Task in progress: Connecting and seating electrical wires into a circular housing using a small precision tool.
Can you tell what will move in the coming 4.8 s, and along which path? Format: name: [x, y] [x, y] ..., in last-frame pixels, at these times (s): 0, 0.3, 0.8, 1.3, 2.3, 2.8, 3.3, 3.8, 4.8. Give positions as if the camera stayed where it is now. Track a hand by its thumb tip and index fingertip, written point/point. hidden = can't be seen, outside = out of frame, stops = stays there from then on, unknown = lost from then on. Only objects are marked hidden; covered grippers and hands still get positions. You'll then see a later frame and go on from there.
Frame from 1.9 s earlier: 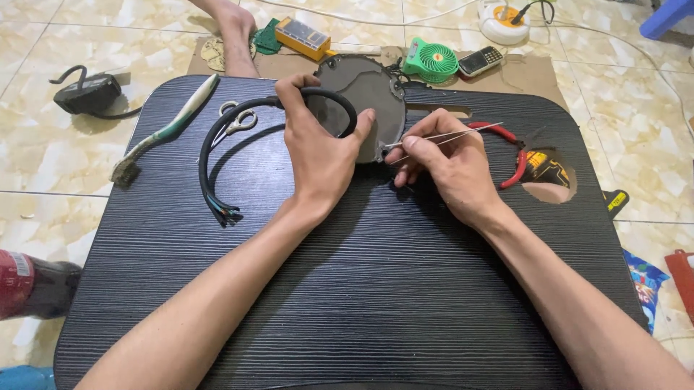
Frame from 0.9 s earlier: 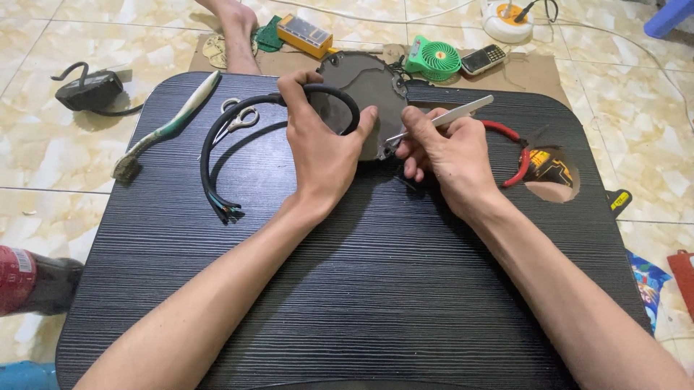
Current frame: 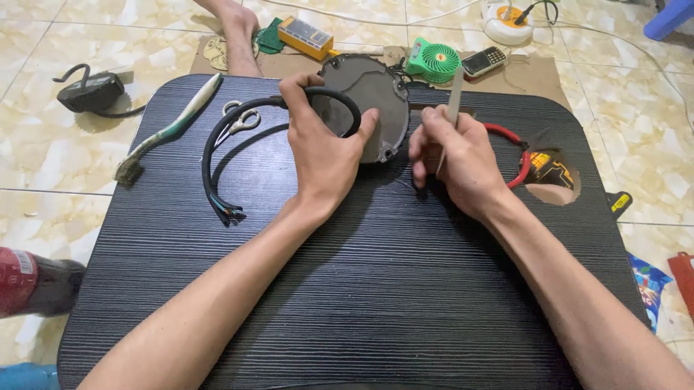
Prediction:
metal tweezers: [451, 119] [415, 138] [407, 136] [432, 111] [457, 127] [456, 132] [454, 133] stops
right hand: [429, 113]/[426, 126] [395, 153]/[390, 144] [388, 146]/[386, 146] [413, 116]/[414, 127] [425, 141]/[431, 130] [427, 134]/[439, 126] [421, 138]/[431, 131] [419, 140]/[428, 133] [416, 139]/[425, 134]

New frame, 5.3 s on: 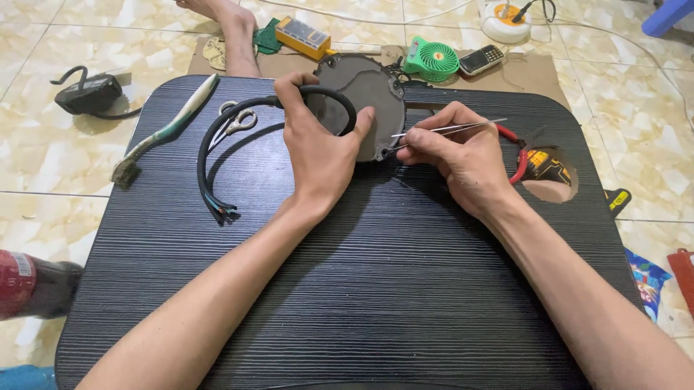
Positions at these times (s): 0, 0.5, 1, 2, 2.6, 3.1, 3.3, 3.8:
metal tweezers: [448, 130] [445, 128] [448, 127] [434, 139] [442, 141] [421, 141] [457, 136] [446, 134]
right hand: [417, 136]/[425, 130] [412, 132]/[422, 125] [415, 132]/[425, 127] [395, 150]/[386, 147] [402, 155]/[392, 147] [387, 149]/[383, 148] [417, 121]/[418, 137] [411, 145]/[412, 126]

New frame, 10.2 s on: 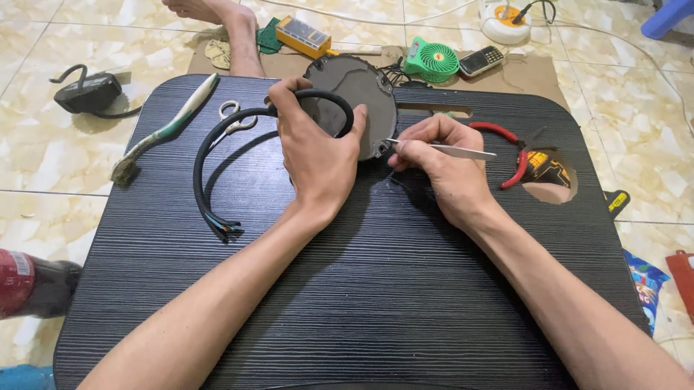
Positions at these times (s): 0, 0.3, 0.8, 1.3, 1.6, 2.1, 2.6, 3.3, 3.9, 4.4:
metal tweezers: [441, 148] [441, 147] [435, 154] [420, 171] [419, 170] [435, 148] [441, 148] [444, 150] [434, 152] [435, 156]
right hand: [402, 145]/[408, 146] [403, 145]/[410, 145] [399, 153]/[405, 145] [389, 155]/[400, 160] [388, 155]/[398, 158] [395, 150]/[404, 136] [397, 147]/[402, 143] [401, 145]/[409, 142] [393, 151]/[399, 145] [392, 159]/[403, 161]

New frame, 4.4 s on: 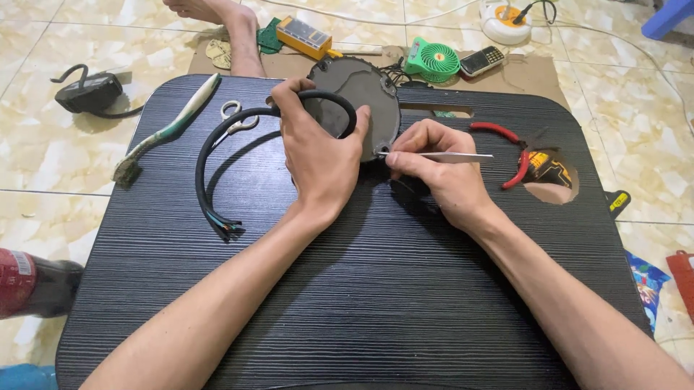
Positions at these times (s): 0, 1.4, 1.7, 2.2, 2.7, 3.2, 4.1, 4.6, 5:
metal tweezers: [436, 156] [461, 95] [475, 104] [454, 134] [438, 154] [436, 158] [434, 160] [438, 156] [431, 160]
right hand: [392, 159]/[403, 162] [470, 55]/[417, 85] [502, 64]/[432, 88] [429, 125]/[424, 124] [399, 156]/[412, 154] [399, 159]/[410, 156] [398, 164]/[408, 162] [402, 157]/[414, 158] [398, 165]/[408, 166]

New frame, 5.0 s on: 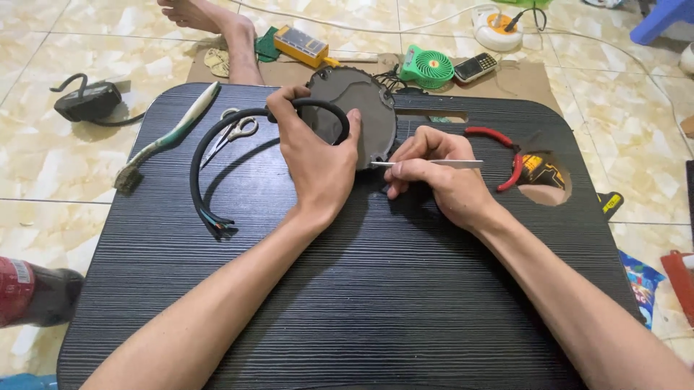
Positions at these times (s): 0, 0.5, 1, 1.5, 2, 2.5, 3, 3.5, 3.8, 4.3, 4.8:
metal tweezers: [426, 164] [427, 160] [429, 165] [434, 164] [433, 165] [441, 158] [446, 147] [462, 146] [455, 145] [447, 140] [439, 144]
left hand: [353, 112]/[305, 89] [353, 112]/[306, 88] [354, 109]/[306, 87] [354, 110]/[305, 88] [354, 112]/[306, 92] [358, 105]/[318, 103] [358, 135]/[308, 85] [364, 152]/[316, 79] [362, 148]/[313, 83] [355, 143]/[306, 81] [360, 137]/[304, 76]
right hand: [394, 169]/[405, 170] [393, 166]/[403, 165] [395, 168]/[407, 170] [399, 166]/[410, 165] [398, 166]/[408, 165] [409, 160]/[421, 159] [420, 146]/[425, 143] [434, 144]/[444, 133] [422, 141]/[429, 139] [417, 134]/[417, 118] [409, 146]/[405, 131]

